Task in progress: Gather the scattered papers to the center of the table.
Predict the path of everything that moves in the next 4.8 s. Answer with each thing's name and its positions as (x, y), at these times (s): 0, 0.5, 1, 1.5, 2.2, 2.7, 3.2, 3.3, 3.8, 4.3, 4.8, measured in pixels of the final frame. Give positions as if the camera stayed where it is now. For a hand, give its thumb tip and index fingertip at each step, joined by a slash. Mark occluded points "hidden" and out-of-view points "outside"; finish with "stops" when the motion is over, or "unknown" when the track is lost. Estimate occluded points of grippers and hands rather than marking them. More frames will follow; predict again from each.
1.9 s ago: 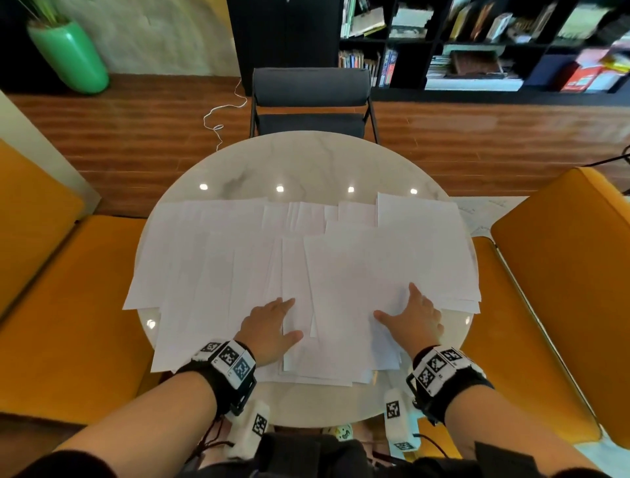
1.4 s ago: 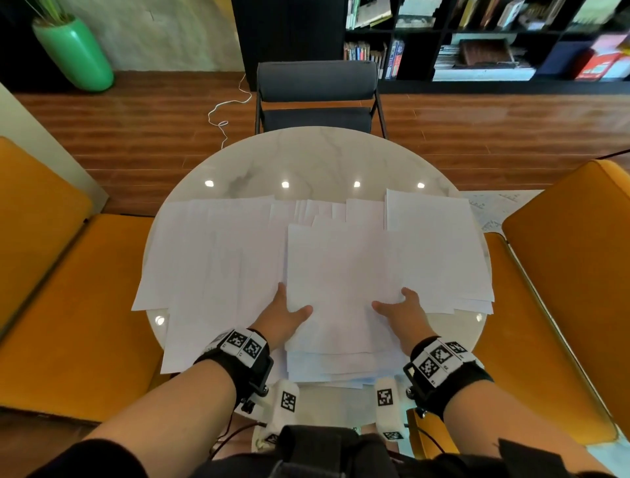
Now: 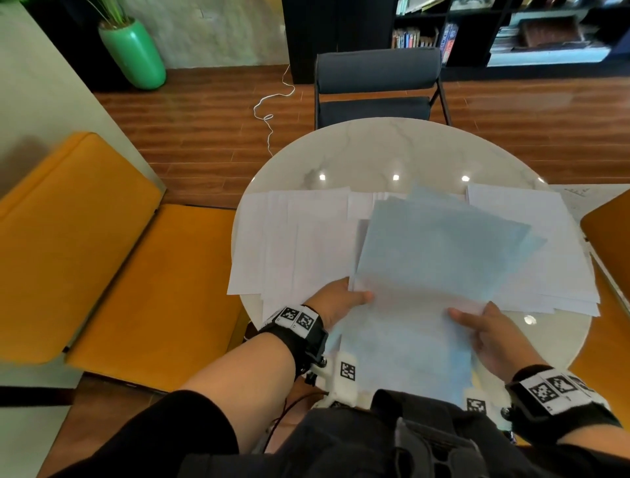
stack of white paper sheets: (418, 291) (416, 308) (394, 310) (390, 295) (395, 306) (383, 309) (378, 310) (374, 310) (363, 303) (349, 282) (352, 291)
left hand: (377, 298)/(372, 289) (319, 287)/(308, 273) (337, 282)/(321, 282) (357, 290)/(350, 275) (286, 275)/(262, 265) (294, 290)/(291, 284) (287, 276)/(264, 267) (291, 275)/(270, 266) (294, 285)/(294, 278) (310, 274)/(310, 258) (272, 257)/(262, 247)
right hand: (448, 316)/(468, 316) (449, 320)/(460, 327) (436, 317)/(449, 325) (426, 295)/(426, 292) (423, 314)/(435, 312) (425, 319)/(432, 311) (419, 319)/(421, 310) (416, 318)/(418, 309) (405, 311)/(405, 302) (379, 275)/(383, 278) (388, 288)/(388, 286)

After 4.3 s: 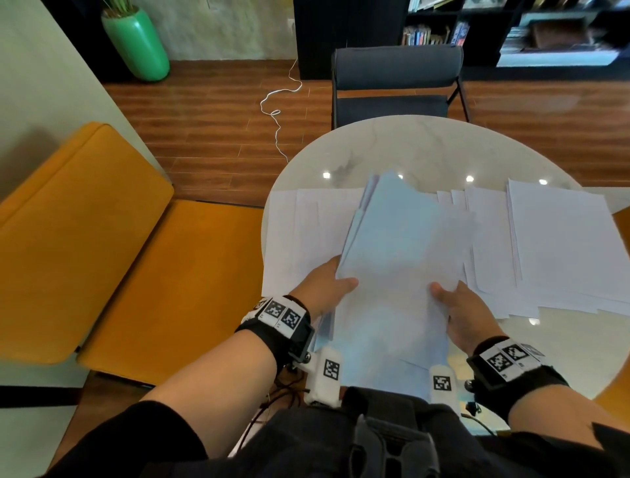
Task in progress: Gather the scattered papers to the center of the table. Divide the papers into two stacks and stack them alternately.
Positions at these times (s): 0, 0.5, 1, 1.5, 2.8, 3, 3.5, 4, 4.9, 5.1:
stack of white paper sheets: (396, 286) (392, 294) (390, 290) (387, 289) (380, 281) (381, 281) (390, 280) (421, 259) (408, 270) (407, 270)
left hand: (358, 277)/(354, 260) (310, 258)/(296, 247) (295, 263)/(285, 263) (302, 266)/(300, 264) (309, 264)/(280, 251) (302, 268)/(294, 245) (324, 263)/(309, 251) (373, 265)/(373, 254) (377, 284)/(366, 282) (377, 285)/(360, 281)
right hand: (427, 279)/(427, 281) (432, 292)/(430, 289) (432, 293)/(438, 297) (431, 301)/(435, 306) (450, 277)/(442, 299) (441, 278)/(445, 300) (424, 296)/(424, 283) (451, 273)/(449, 260) (582, 284)/outside (581, 284)/outside

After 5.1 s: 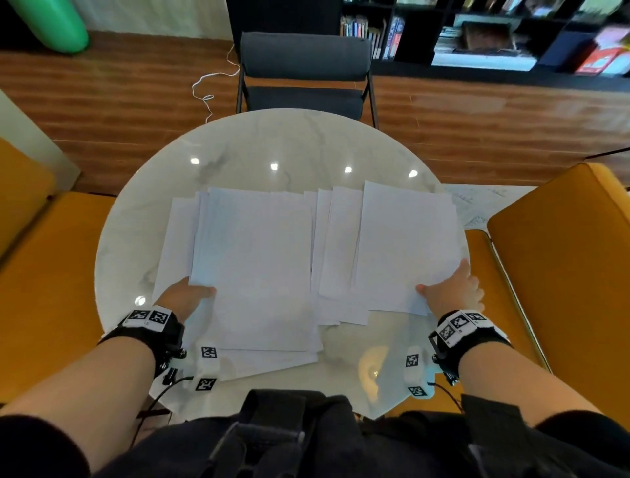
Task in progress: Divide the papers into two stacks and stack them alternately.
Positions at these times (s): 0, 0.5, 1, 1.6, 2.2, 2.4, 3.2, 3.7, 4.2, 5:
stack of white paper sheets: (258, 274) (256, 275) (254, 278) (252, 278) (224, 281) (224, 281) (227, 281) (218, 285) (224, 283) (210, 280)
left hand: (216, 292)/(207, 287) (215, 292)/(210, 291) (210, 264)/(200, 284) (215, 282)/(212, 284) (182, 288)/(176, 280) (182, 288)/(177, 283) (184, 285)/(180, 282) (180, 280)/(179, 276) (184, 281)/(185, 282) (163, 280)/(165, 278)
right hand: (419, 286)/(467, 264) (433, 290)/(451, 278) (353, 288)/(349, 281) (360, 268)/(372, 267) (370, 272)/(426, 257) (374, 275)/(422, 268) (401, 279)/(407, 276) (355, 279)/(354, 258) (289, 278)/(295, 270) (364, 295)/(388, 269)

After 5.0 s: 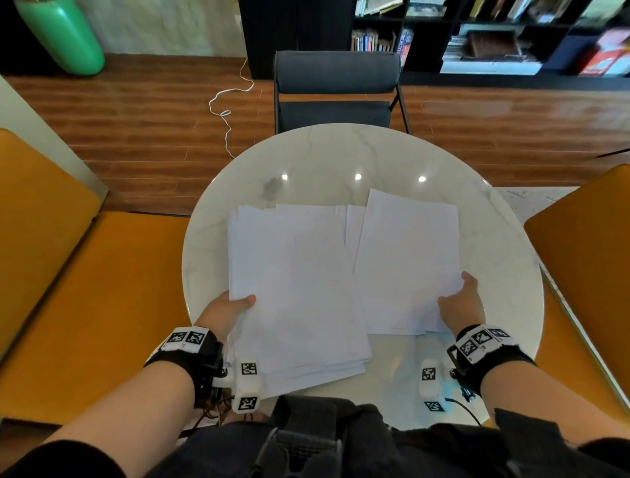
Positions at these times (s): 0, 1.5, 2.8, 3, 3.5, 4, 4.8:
stack of white paper sheets: (295, 294) (282, 297) (281, 299) (282, 301) (288, 294) (277, 299) (375, 279)
left hand: (256, 295)/(250, 293) (242, 295)/(237, 298) (236, 294)/(234, 298) (235, 294)/(234, 299) (228, 287)/(227, 301) (243, 299)/(238, 296) (252, 273)/(233, 265)
right hand: (445, 302)/(465, 275) (365, 289)/(366, 291) (420, 269)/(419, 259) (424, 235)/(425, 217) (359, 292)/(363, 264) (319, 304)/(328, 284) (404, 295)/(404, 285)

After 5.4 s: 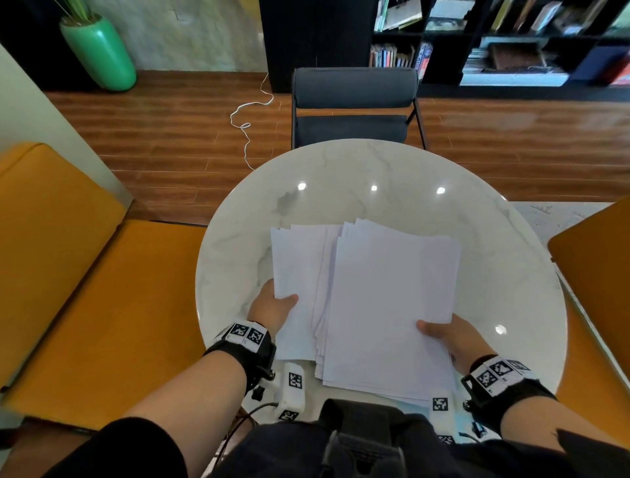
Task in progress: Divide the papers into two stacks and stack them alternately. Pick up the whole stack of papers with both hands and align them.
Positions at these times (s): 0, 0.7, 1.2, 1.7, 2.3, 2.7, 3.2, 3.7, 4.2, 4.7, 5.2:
stack of white paper sheets: (389, 310) (393, 312) (397, 312) (429, 315) (429, 321) (424, 318) (420, 316) (430, 315) (393, 282) (393, 225) (396, 237)
left hand: (296, 295)/(288, 284) (248, 206)/(241, 195) (354, 317)/(336, 296) (336, 304)/(312, 295) (359, 316)/(362, 313) (301, 224)/(302, 209) (359, 299)/(358, 290) (387, 325)/(376, 308) (346, 287)/(353, 285) (343, 247)/(338, 225) (343, 239)/(337, 220)
right hand: (416, 326)/(418, 315) (427, 323)/(426, 313) (457, 294)/(432, 306) (464, 334)/(463, 322) (466, 328)/(464, 326) (462, 331)/(464, 327) (467, 335)/(466, 340) (458, 338)/(445, 339) (447, 320)/(421, 303) (437, 253)/(441, 227) (443, 250)/(454, 221)

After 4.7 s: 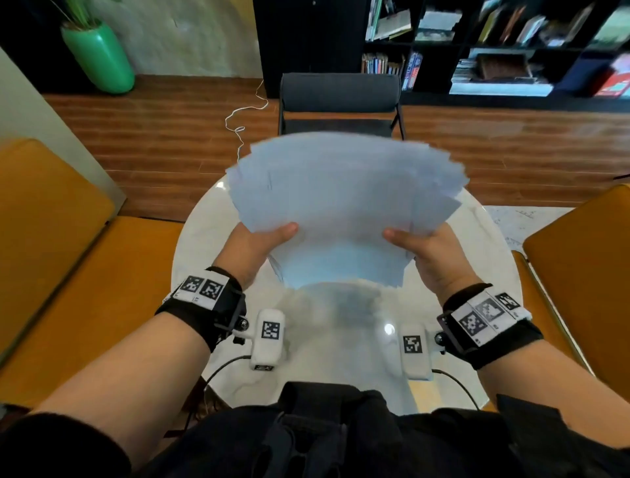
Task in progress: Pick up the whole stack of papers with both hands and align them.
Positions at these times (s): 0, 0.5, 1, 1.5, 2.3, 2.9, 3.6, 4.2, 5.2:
stack of white paper sheets: (343, 209) (344, 219) (345, 240) (344, 251) (340, 244) (331, 252) (339, 253) (335, 253) (349, 246)
left hand: (296, 228)/(294, 209) (296, 220)/(292, 204) (294, 217)/(284, 187) (305, 209)/(318, 172) (301, 216)/(291, 184) (287, 213)/(279, 170) (302, 233)/(304, 221) (297, 235)/(296, 234) (258, 240)/(275, 226)
right hand: (383, 235)/(387, 212) (388, 232)/(396, 205) (391, 240)/(404, 212) (398, 224)/(392, 188) (394, 235)/(408, 200) (390, 229)/(400, 189) (381, 238)/(384, 219) (377, 253)/(379, 238) (427, 246)/(412, 218)

